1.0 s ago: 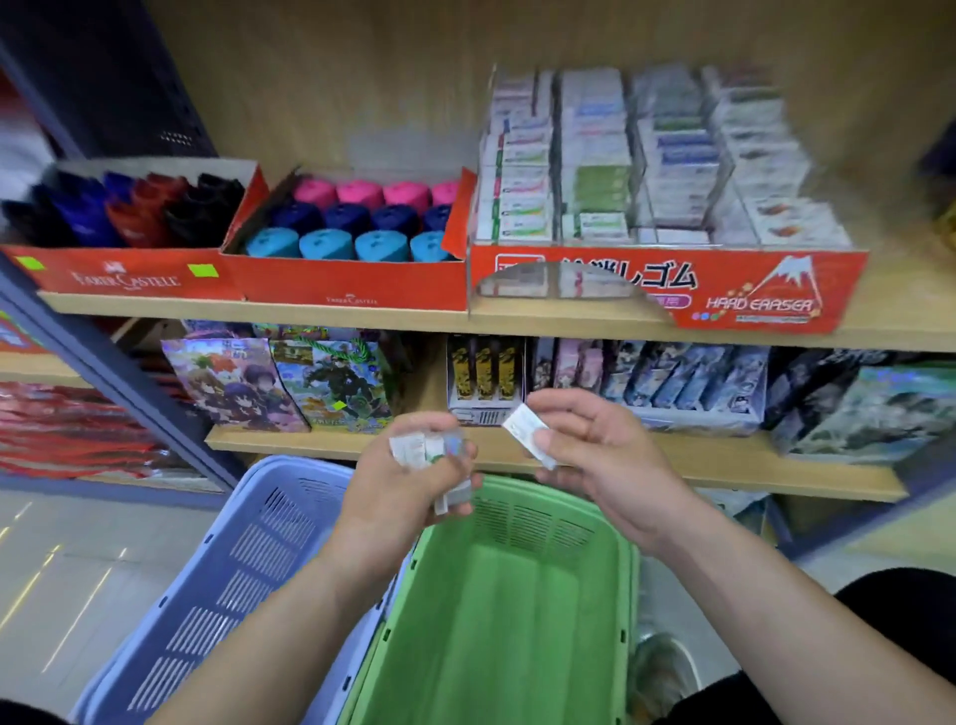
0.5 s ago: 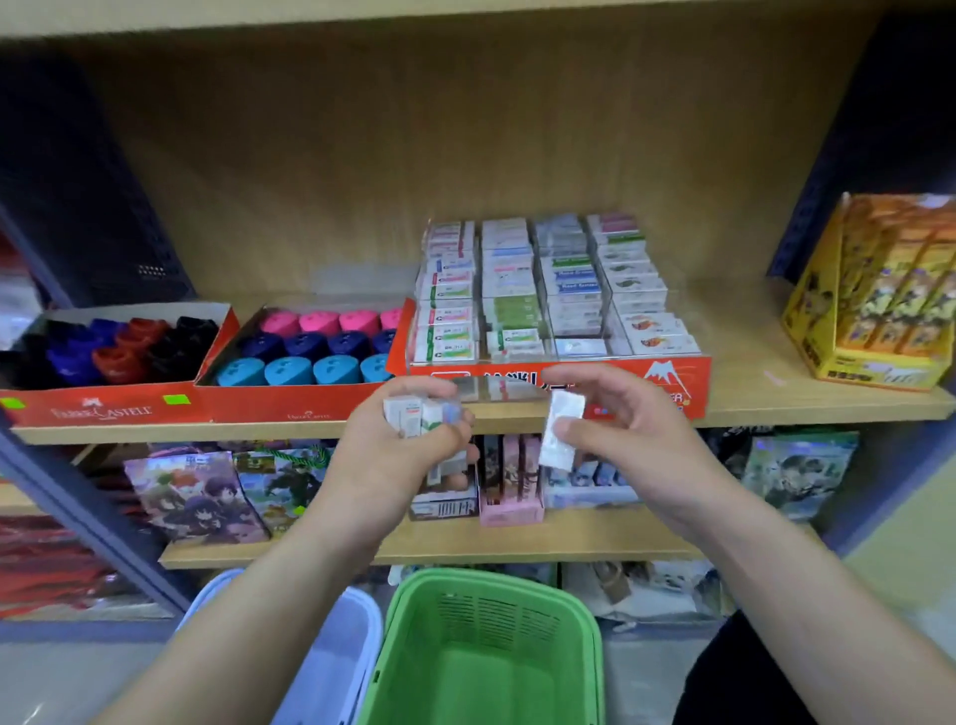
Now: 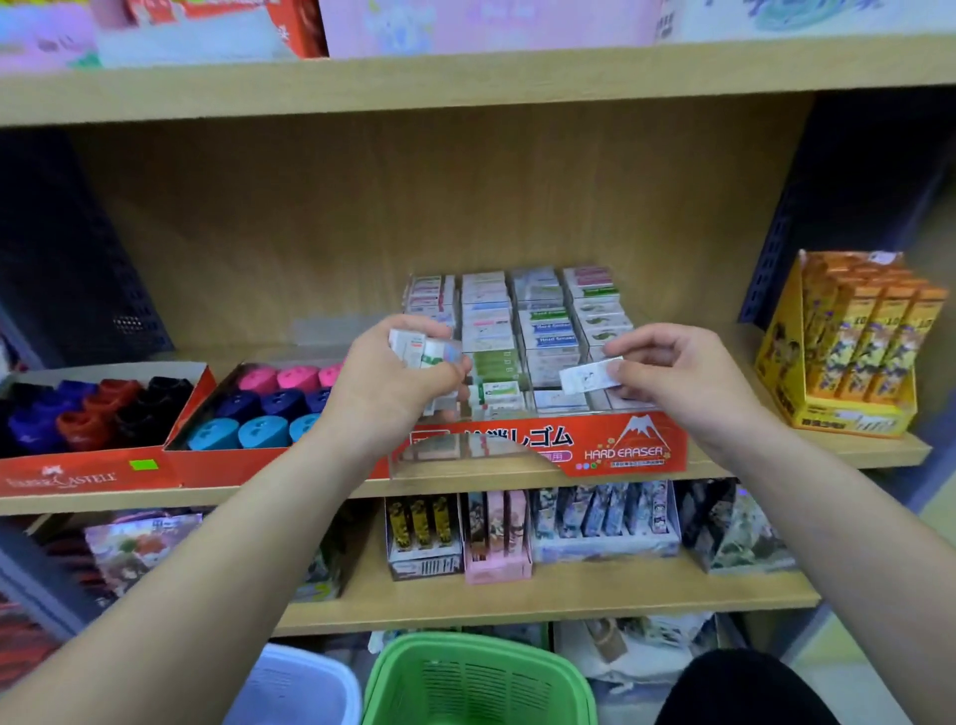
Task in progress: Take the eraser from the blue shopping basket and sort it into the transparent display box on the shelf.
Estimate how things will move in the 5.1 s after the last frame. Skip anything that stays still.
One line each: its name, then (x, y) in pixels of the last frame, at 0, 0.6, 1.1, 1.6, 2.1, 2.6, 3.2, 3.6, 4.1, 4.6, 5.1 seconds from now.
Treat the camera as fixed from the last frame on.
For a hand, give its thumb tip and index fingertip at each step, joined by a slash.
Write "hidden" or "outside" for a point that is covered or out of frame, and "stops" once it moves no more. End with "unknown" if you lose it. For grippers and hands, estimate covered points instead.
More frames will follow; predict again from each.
white eraser: (592, 375) (560, 403) stops
pale blue eraser: (451, 353) (464, 334) (472, 335) (542, 363) (589, 336) (496, 402) hidden hidden hidden hidden (501, 404)
white eraser with green stripe: (432, 354) (447, 342) (451, 329) (468, 349) (431, 350) (398, 351) (422, 386) (450, 388) (454, 386) (459, 379) (496, 357)
pastel pink and lilac eraser: hidden hidden hidden hidden hidden hidden (368, 367) (376, 377) (387, 386) (386, 385) (372, 370)
left hand: (471, 366)/(453, 336) (473, 341)/(466, 320) (482, 346)/(472, 314) (499, 362)/(488, 329) (484, 347)/(462, 324) (416, 355)/(408, 348) (420, 367)/(430, 356) (426, 377)/(438, 367) (438, 384)/(435, 371) (443, 391)/(431, 360) (397, 378)/(401, 359)
right hand: (607, 369)/(603, 355) (559, 378)/(567, 377) (558, 361)/(562, 365) (554, 347)/(536, 326) (603, 335)/(607, 326) (499, 385)/(492, 389) (435, 355)/(436, 354) (451, 353)/(444, 351) (459, 405)/(452, 363) (477, 395)/(473, 359) (516, 349)/(510, 338)

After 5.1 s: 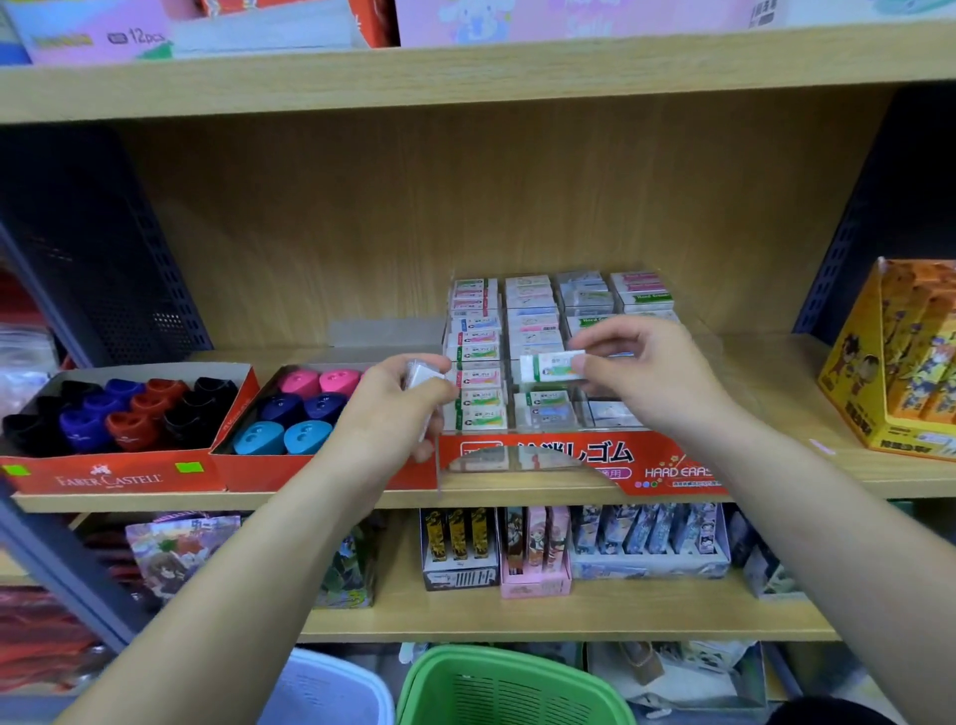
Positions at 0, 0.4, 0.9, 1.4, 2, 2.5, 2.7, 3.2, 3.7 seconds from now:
white eraser with green stripe: (553, 366) (547, 387) (546, 393) (548, 394) (549, 394) (549, 394) (549, 394) (549, 394) hidden
white eraser with orange picture: hidden hidden hidden (478, 365) (552, 341) (685, 365) (679, 366) hidden hidden
pastel pink and lilac eraser: (423, 377) (412, 370) (427, 369) (446, 370) (450, 372) (546, 351) (537, 359) (547, 368) (548, 407)
left hand: (449, 386)/(452, 366) (438, 378)/(437, 343) (461, 377)/(453, 349) (481, 380)/(475, 353) (463, 373)/(467, 357) (538, 359)/(546, 333) (523, 364)/(522, 338) (524, 357)/(520, 339) (479, 387)/(483, 363)
right hand: (574, 358)/(568, 346) (553, 373)/(555, 375) (557, 379)/(554, 381) (501, 359)/(491, 354) (562, 347)/(566, 336) (692, 353)/(711, 335) (688, 353)/(708, 346) (620, 343)/(607, 342) (552, 397)/(555, 401)

